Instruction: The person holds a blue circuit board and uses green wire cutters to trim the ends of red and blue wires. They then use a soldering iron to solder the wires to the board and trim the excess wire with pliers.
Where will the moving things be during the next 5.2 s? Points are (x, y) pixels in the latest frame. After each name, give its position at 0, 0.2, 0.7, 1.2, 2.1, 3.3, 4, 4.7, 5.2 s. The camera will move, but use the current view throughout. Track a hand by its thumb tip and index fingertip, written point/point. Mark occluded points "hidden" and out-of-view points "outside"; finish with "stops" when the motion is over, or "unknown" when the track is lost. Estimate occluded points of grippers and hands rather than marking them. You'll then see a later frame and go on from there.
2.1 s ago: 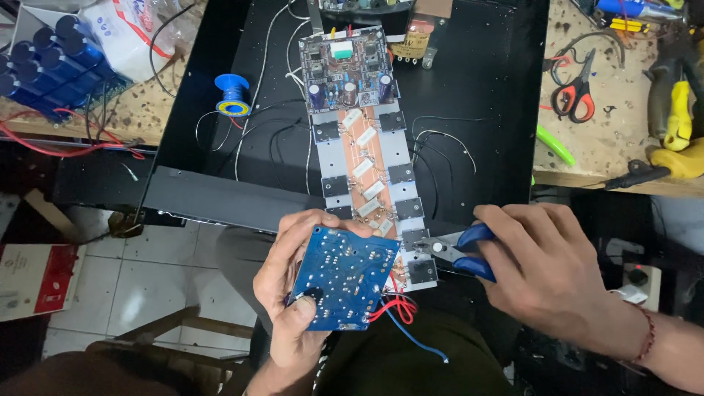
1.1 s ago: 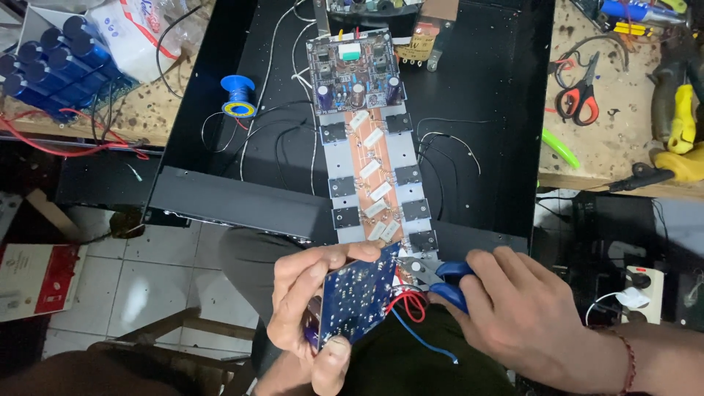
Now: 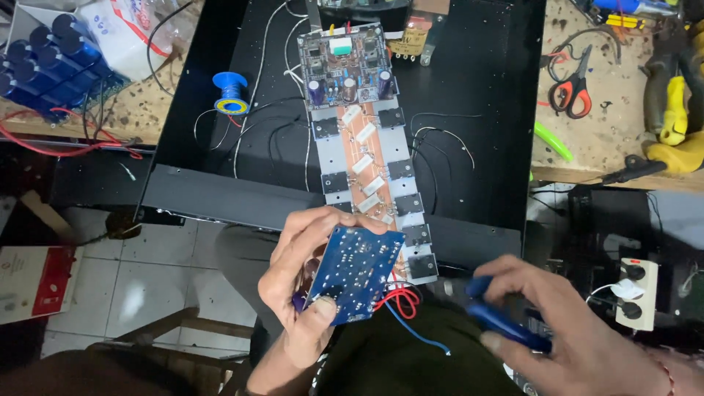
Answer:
blue circuit board with wires: (354, 275) (364, 273) (373, 272) (373, 274) (365, 296) (403, 292) (410, 283) (415, 285) (414, 276)
blue-handled cutting pliers: (489, 310) (529, 246) (620, 70) (622, 96) stops
green-handled wire cutters: (551, 140) (551, 140) (551, 140) (549, 126) (477, 295) (474, 276) (465, 275) (476, 273) (462, 272)
left hand: (328, 298)/(335, 226) (342, 291)/(341, 221) (349, 289)/(337, 215) (351, 299)/(348, 225) (339, 332)/(340, 243) (401, 326)/(413, 240) (401, 310)/(404, 226) (409, 314)/(408, 228) (408, 305)/(412, 224)
right hand: (485, 338)/(485, 306) (524, 287)/(533, 247) (594, 85)/(624, 89) (541, 139)/(559, 140) (478, 302)/(457, 325) (458, 285)/(528, 332) (456, 295)/(496, 311) (464, 286)/(521, 322) (456, 293)/(481, 285)

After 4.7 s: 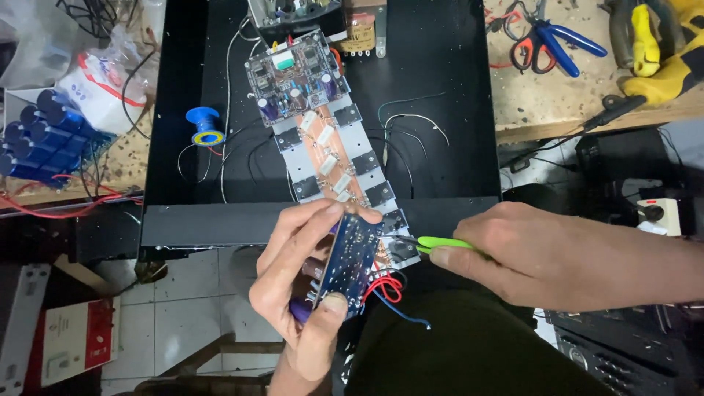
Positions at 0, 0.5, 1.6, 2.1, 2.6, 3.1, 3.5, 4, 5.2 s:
blue circuit board with wires: (349, 265) (345, 257) (356, 254) (368, 260) (365, 255) (371, 254) (360, 267) (341, 280) (332, 300)
green-handled wire cutters: (438, 244) (435, 247) (435, 249) (442, 248) (438, 248) (439, 254) (442, 256) (429, 293) (404, 314)
left hand: (337, 292)/(342, 215) (332, 284)/(345, 210) (348, 279)/(353, 206) (355, 281)/(352, 208) (353, 273)/(353, 209) (356, 274)/(359, 208) (334, 292)/(343, 217) (301, 309)/(309, 234) (293, 341)/(283, 276)
right hand: (436, 259)/(498, 283) (436, 268)/(460, 256) (438, 273)/(470, 261) (444, 269)/(471, 261) (443, 268)/(467, 278) (438, 276)/(473, 261) (446, 262)/(477, 300) (441, 276)/(458, 336) (416, 290)/(430, 348)

